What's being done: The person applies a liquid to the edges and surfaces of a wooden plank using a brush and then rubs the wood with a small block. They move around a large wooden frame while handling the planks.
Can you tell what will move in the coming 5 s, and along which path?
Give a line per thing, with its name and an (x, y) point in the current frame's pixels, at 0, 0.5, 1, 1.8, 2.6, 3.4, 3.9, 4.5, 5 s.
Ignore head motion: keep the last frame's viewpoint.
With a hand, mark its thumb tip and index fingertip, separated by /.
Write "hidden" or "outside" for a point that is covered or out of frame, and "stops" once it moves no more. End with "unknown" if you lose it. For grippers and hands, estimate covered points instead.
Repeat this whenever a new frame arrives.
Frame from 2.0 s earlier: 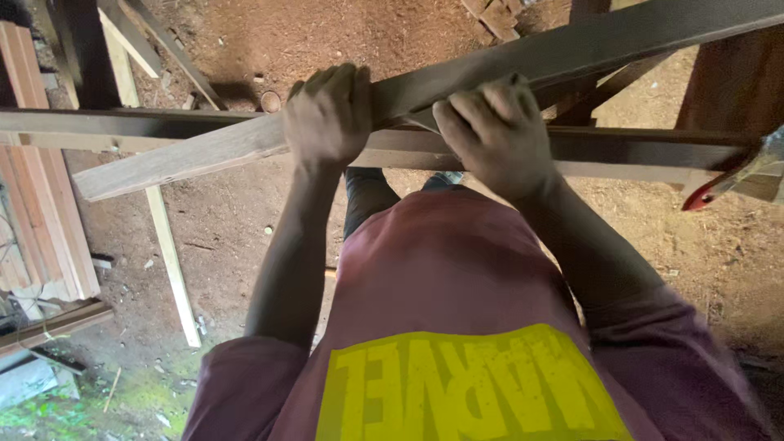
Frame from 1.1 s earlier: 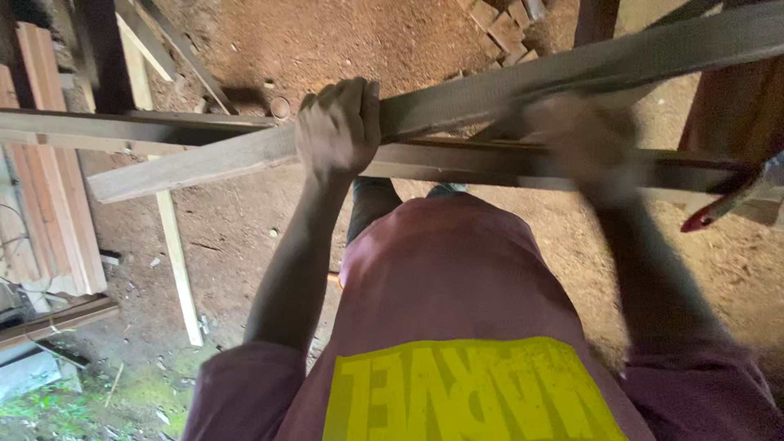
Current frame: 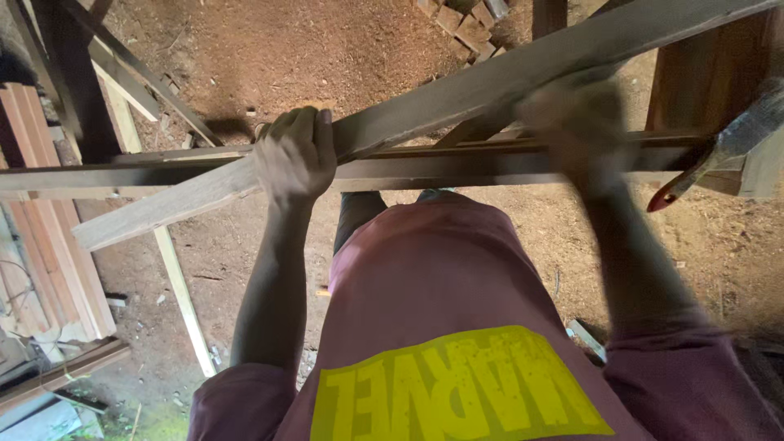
long wooden plank: (416, 111) (429, 108) (443, 98) (524, 58) (536, 53) (525, 56) (518, 53) (525, 55) (534, 59)
folded piece of sandpaper: (570, 88) (597, 86) (579, 81) (637, 53) (621, 59) (567, 72) (529, 90) (531, 87) (618, 59)
left hand: (322, 105)/(315, 127) (332, 111)/(324, 139) (332, 104)/(325, 127) (467, 35)/(448, 79) (478, 35)/(453, 74) (471, 38)/(448, 67) (465, 39)/(445, 81) (448, 66)/(451, 37) (453, 55)/(432, 84)
right hand: (494, 116)/(500, 113) (541, 101)/(543, 98) (523, 94)/(525, 77) (600, 86)/(602, 68) (600, 76)/(596, 57) (553, 101)/(554, 83) (527, 107)/(525, 92) (525, 116)/(525, 90) (611, 86)/(617, 62)

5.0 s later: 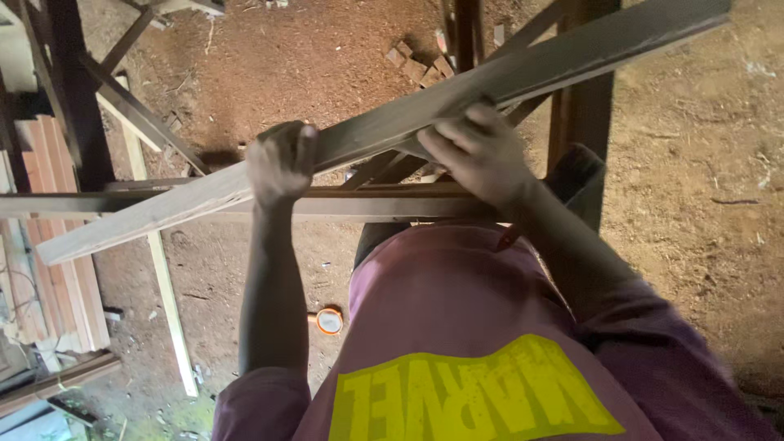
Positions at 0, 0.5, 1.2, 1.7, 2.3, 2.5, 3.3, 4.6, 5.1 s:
long wooden plank: (386, 125) (405, 121) (404, 125) (398, 124) (394, 120) (394, 121) (303, 132) (265, 141) (270, 144)
folded piece of sandpaper: (441, 129) (507, 113) outside (659, 54) (705, 44) outside outside (420, 103) (392, 137)
left hand: (304, 123)/(303, 142) (371, 112)/(365, 119) (487, 113)/(438, 90) (493, 124)/(442, 87) (479, 122)/(441, 88) (477, 121)/(438, 91) (471, 94)/(436, 10) (176, 183)/(155, 171) (192, 174)/(194, 153)
right hand: (439, 150)/(440, 131) (498, 134)/(500, 121) (669, 46)/(669, 44) (666, 50)/(665, 51) (695, 44)/(680, 44) (744, 15)/(727, 18) outside (426, 112)/(426, 91) (395, 146)/(400, 134)

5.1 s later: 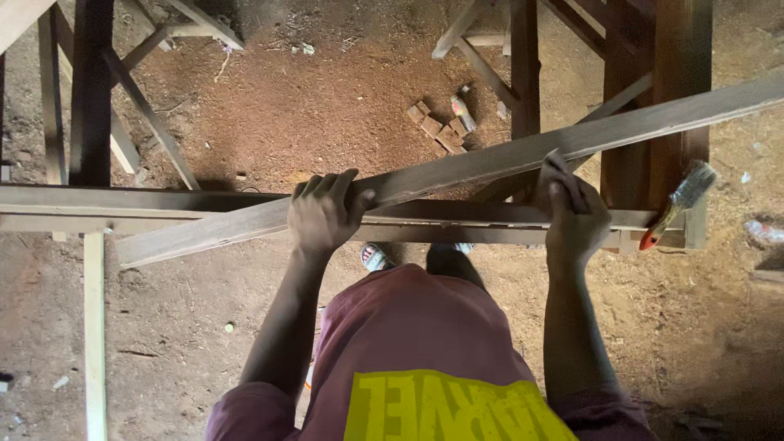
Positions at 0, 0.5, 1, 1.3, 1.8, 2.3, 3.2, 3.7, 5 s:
long wooden plank: (453, 170) (441, 171) (434, 174) (440, 174) (443, 174) (456, 173) (447, 178) (441, 177) (515, 166)
folded piece of sandpaper: (560, 175) (486, 183) (470, 184) (539, 171) (550, 169) (466, 192) (512, 183) (550, 174) (564, 204)
left hand: (369, 190)/(353, 172) (393, 206)/(354, 187) (384, 206)/(355, 181) (390, 213)/(353, 187) (385, 213)/(352, 192) (382, 213)/(354, 191) (389, 204)/(358, 192) (393, 203)/(358, 190) (480, 180)/(465, 159)
right hand: (563, 182)/(571, 173) (475, 194)/(472, 189) (455, 193)/(453, 186) (517, 179)/(521, 174) (533, 171)/(530, 164) (455, 196)/(452, 189) (479, 186)/(479, 179) (518, 178)/(515, 166) (566, 214)/(569, 200)

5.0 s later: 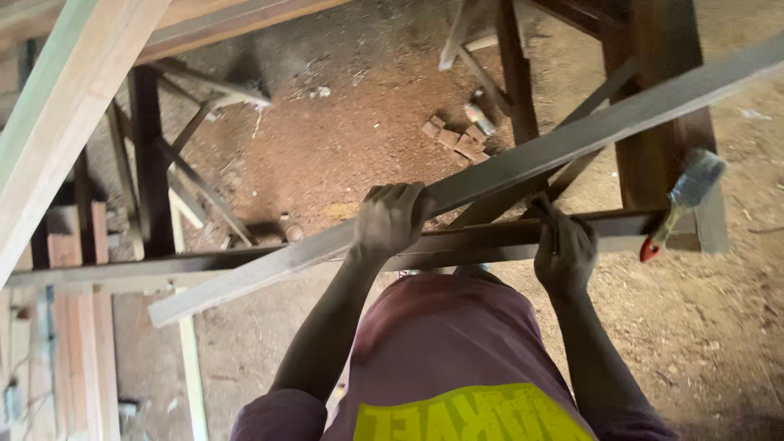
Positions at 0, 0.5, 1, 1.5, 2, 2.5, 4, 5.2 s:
long wooden plank: (472, 183) (477, 179) (470, 183) (468, 181) (461, 184) (435, 183) (379, 192) (357, 206)
folded piece of sandpaper: (541, 211) (546, 197) (541, 204) (536, 174) (500, 180) (426, 184) (375, 231) (292, 271)
left hand: (436, 204)/(420, 185) (463, 196)/(446, 174) (443, 186)/(439, 170) (437, 183)/(423, 180) (409, 178)/(413, 178) (316, 221)/(329, 198) (380, 226)/(378, 223) (281, 266)/(292, 262)
right hand: (546, 221)/(547, 206) (551, 204)/(553, 192) (551, 205)/(550, 192) (528, 184)/(523, 186) (492, 201)/(484, 197) (427, 184)/(423, 172) (399, 227)/(374, 201) (389, 226)/(361, 194)

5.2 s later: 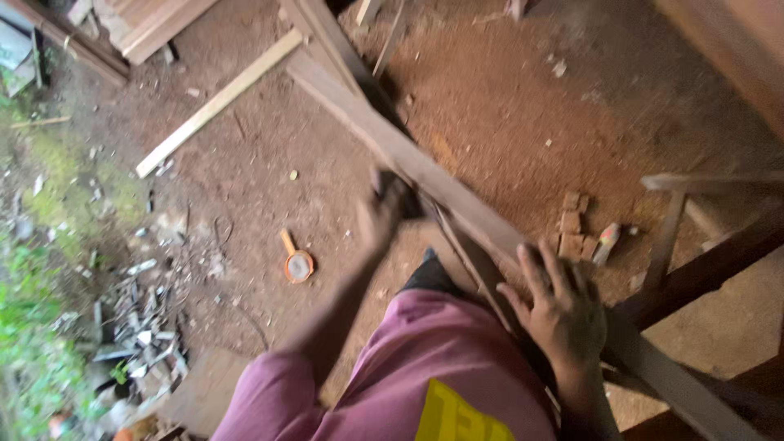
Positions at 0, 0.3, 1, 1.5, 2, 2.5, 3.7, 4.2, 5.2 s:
long wooden plank: (508, 245) (507, 239) (485, 213) (474, 199) (442, 165) (453, 179) (503, 274) (502, 266) (597, 323)
folded piece of sandpaper: (398, 196) (410, 195) (405, 177) (344, 120) (318, 91) (315, 95) (372, 122) (357, 150) hidden
left hand: (400, 185)/(405, 189) (416, 189)/(420, 194) (398, 162)/(395, 165) (349, 112)/(353, 119) (312, 83)/(320, 93) (304, 78)/(308, 86) (377, 110)/(375, 103) (364, 165)/(371, 147) (483, 220)/(503, 187)
right hand: (504, 287)/(525, 246) (521, 274)/(537, 239) (514, 270)/(527, 231) (519, 244)/(547, 205) (440, 168)/(467, 151) (442, 176)/(470, 174) (426, 179)/(466, 166) (343, 169)/(368, 125) (544, 246)/(585, 248)

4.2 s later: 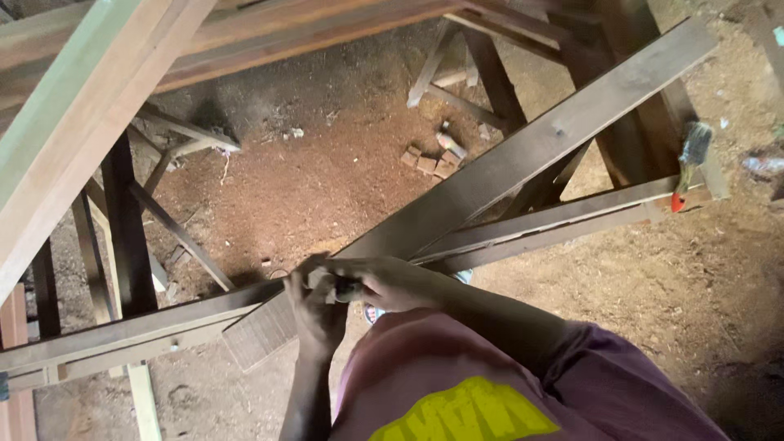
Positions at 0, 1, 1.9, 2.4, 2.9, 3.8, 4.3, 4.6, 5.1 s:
long wooden plank: (472, 190) (526, 142) (536, 129) (536, 135) (562, 120) (565, 105) (530, 118) (526, 109) (518, 115)
left hand: (346, 284)/(334, 270) (422, 204)/(402, 179) (418, 183)/(418, 191) (419, 192)/(408, 198) (475, 162)/(456, 155) (499, 129)/(491, 132) (505, 133)/(496, 127) (544, 147)/(518, 103) (538, 141)/(518, 104)
right hand: (346, 301)/(319, 262) (457, 165)/(466, 139) (563, 91)/(603, 54) (560, 117)/(589, 64) (598, 86)/(619, 57) (566, 105)/(591, 61) (559, 116)/(575, 72) (551, 105)/(566, 62) (542, 111)/(540, 80)

